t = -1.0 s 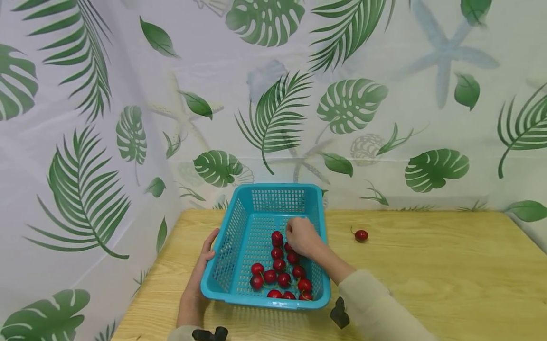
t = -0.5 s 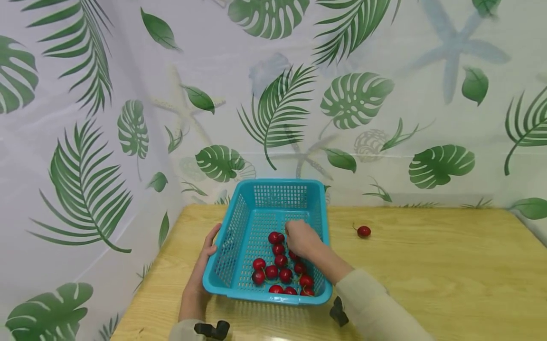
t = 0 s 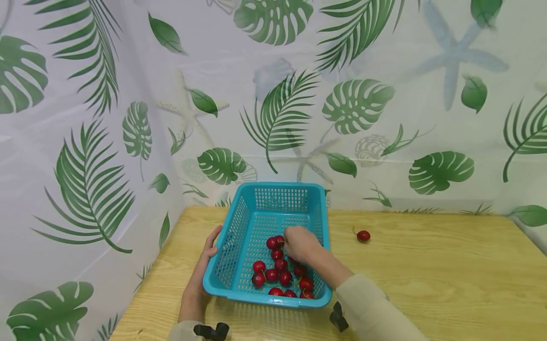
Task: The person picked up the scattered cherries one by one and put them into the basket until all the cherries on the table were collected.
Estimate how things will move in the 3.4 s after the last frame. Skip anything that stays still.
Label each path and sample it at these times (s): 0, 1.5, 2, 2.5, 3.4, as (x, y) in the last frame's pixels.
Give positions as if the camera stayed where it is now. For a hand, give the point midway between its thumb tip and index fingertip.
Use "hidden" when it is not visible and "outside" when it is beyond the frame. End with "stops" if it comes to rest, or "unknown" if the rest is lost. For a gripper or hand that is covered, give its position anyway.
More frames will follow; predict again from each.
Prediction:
red cherry: (272, 243) (267, 254) stops
right hand: (296, 239) (324, 201) (352, 225) (360, 232) unknown

